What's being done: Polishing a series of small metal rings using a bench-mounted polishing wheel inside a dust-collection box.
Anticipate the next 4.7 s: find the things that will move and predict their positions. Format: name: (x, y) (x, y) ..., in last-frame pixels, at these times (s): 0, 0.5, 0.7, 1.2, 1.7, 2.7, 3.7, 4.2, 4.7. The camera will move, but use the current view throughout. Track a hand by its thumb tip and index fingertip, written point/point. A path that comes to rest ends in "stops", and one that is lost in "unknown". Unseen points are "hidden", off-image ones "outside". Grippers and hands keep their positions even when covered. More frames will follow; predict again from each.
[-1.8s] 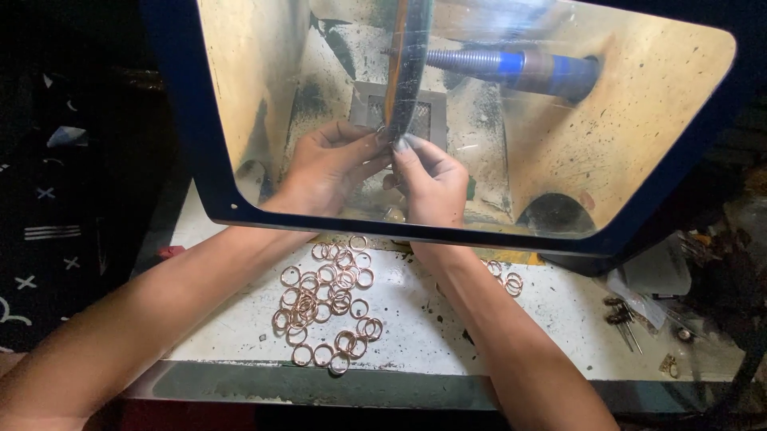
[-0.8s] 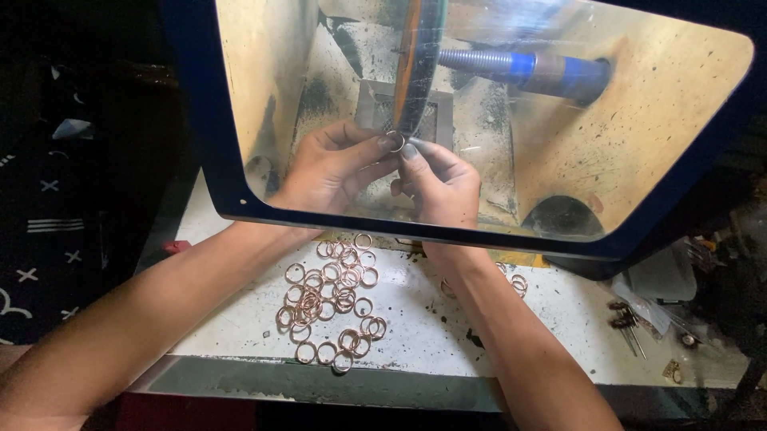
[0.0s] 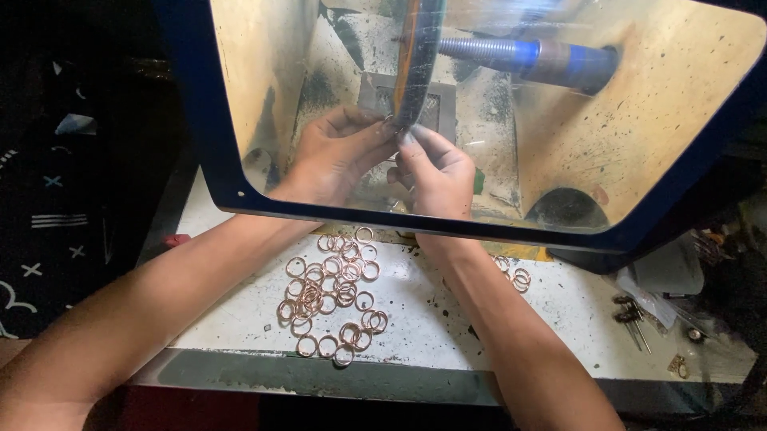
left hand: (396, 126)/(385, 119) (392, 128)/(385, 125) (393, 139)/(388, 125) (394, 141)/(390, 128) (392, 130)/(388, 118) (391, 127)/(389, 122) (395, 134)/(388, 129) (394, 137)/(385, 127) (387, 140)/(373, 115)
right hand: (401, 135)/(394, 127) (403, 134)/(397, 127) (392, 140)/(395, 130) (396, 147)/(410, 131) (392, 138)/(396, 125) (401, 133)/(395, 122) (404, 137)/(400, 129) stops

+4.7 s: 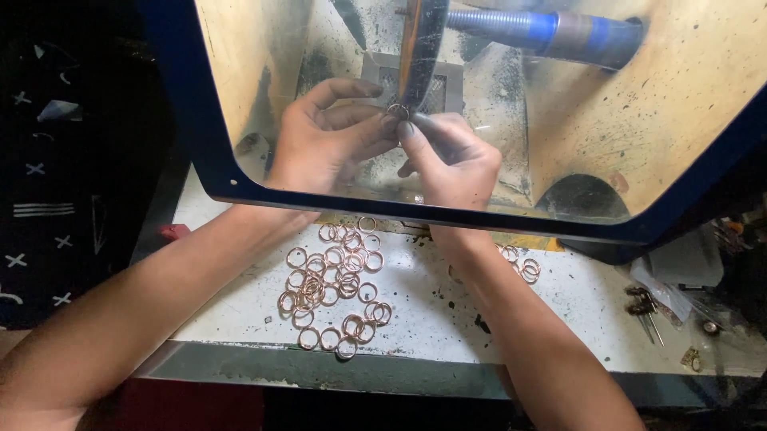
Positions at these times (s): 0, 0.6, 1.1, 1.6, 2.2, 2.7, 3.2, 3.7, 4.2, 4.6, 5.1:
left hand: (391, 122)/(376, 95) (392, 113)/(370, 97) (392, 110)/(371, 102) (398, 115)/(361, 100) (408, 113)/(372, 98) (398, 106)/(358, 91) (403, 121)/(371, 104) (404, 112)/(362, 95) (405, 111)/(361, 85) (407, 114)/(363, 94) (397, 107)/(352, 97)
right hand: (402, 127)/(404, 116) (405, 122)/(408, 112) (400, 111)/(401, 110) (411, 126)/(414, 110) (413, 117)/(411, 109) (401, 107)/(401, 106) (420, 125)/(423, 111) (408, 115)/(407, 109) (406, 118)/(408, 107) (413, 120)/(410, 112) (399, 110)/(402, 106)

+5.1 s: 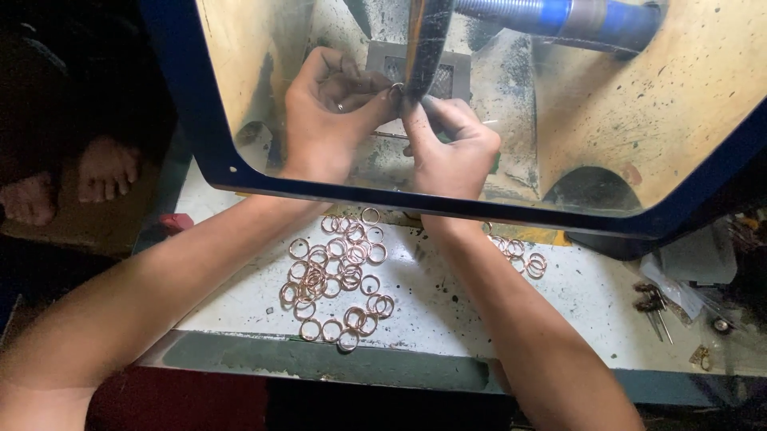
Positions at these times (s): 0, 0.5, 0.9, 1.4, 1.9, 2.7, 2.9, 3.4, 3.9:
small rose-gold metal ring: (399, 91) (416, 105) (406, 97) (409, 101) (405, 95) (412, 109) (410, 101) (410, 101) (405, 96)
left hand: (400, 92)/(354, 82) (411, 109)/(375, 92) (410, 95)/(361, 80) (403, 99)/(352, 90) (403, 94)/(348, 93) (404, 117)/(360, 107) (401, 106)/(367, 95) (412, 99)/(374, 91) (408, 102)/(371, 85)
right hand: (403, 95)/(406, 92) (420, 109)/(424, 96) (415, 105)/(414, 94) (415, 105)/(410, 94) (407, 103)/(407, 91) (421, 115)/(426, 101) (414, 112)/(418, 100) (419, 99)/(422, 94) (410, 94)/(415, 91)

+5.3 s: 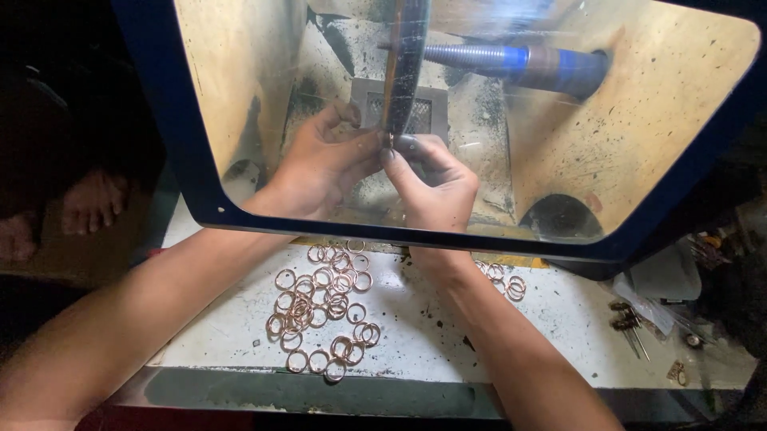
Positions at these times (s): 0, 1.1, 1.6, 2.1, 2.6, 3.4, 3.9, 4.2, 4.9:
small rose-gold metal ring: (391, 141) (389, 137) (389, 137) (388, 138) (387, 139) (375, 151) (383, 146) (390, 139) (387, 137)
left hand: (383, 137)/(364, 121) (384, 140)/(373, 118) (384, 142)/(376, 119) (387, 137)/(378, 121) (386, 140)/(374, 127) (381, 160)/(368, 144) (385, 149)/(382, 139) (382, 133)/(379, 129) (381, 134)/(374, 132)
right hand: (378, 150)/(384, 135) (383, 143)/(387, 137) (385, 141)/(387, 134) (375, 143)/(382, 132) (374, 146)/(383, 137) (366, 158)/(374, 154) (384, 152)/(386, 142) (387, 139)/(384, 133) (392, 142)/(386, 135)

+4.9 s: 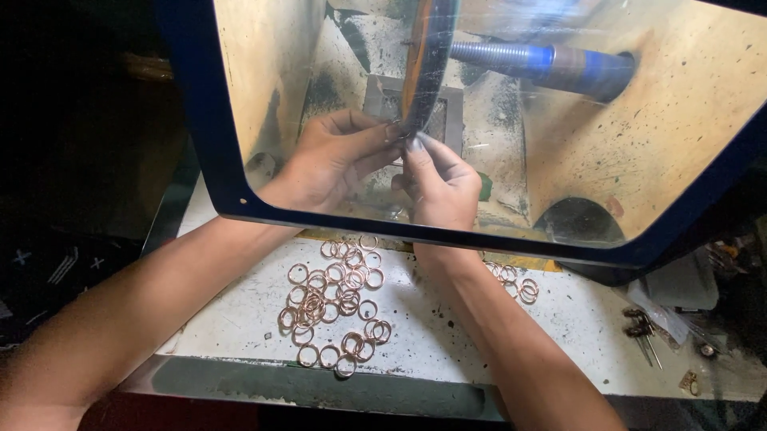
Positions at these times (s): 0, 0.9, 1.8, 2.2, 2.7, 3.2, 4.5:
small rose-gold metal ring: (404, 135) (400, 142) (405, 142) (407, 137) (406, 139) (407, 141) (395, 323)
left hand: (398, 133)/(390, 130) (401, 144)/(395, 132) (405, 137)/(387, 123) (402, 135)/(389, 121) (403, 137)/(400, 124) (402, 140)/(402, 130) (382, 151)/(361, 148)
right hand: (409, 141)/(402, 134) (407, 147)/(405, 139) (391, 153)/(400, 139) (391, 145)/(397, 132) (384, 143)/(393, 130) (395, 142)/(404, 132) (402, 330)/(405, 313)

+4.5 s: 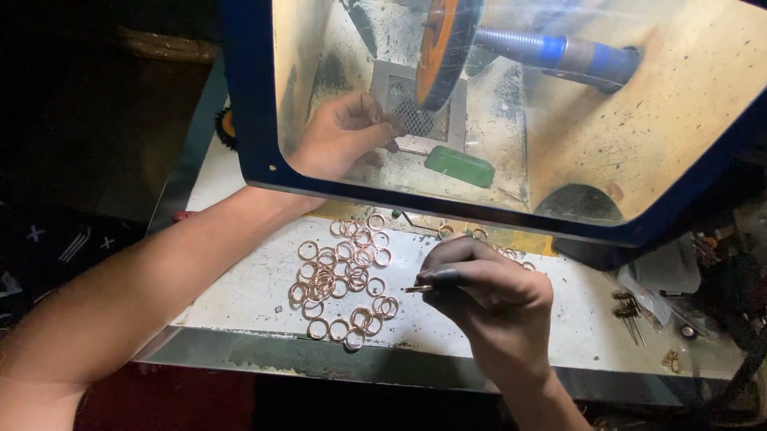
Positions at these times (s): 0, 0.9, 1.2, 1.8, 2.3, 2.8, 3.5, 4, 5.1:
small rose-gold metal ring: (418, 289) (453, 236) (457, 229) (441, 246) (373, 248) (376, 222) (367, 232) (365, 236) (477, 254)
right hand: (424, 296)/(428, 280) (440, 241)/(461, 242) (444, 241)/(465, 239) (454, 251)/(453, 244) (401, 260)/(397, 238) (397, 234)/(393, 214) (360, 261)/(377, 242) (363, 252)/(387, 234) (473, 270)/(482, 270)

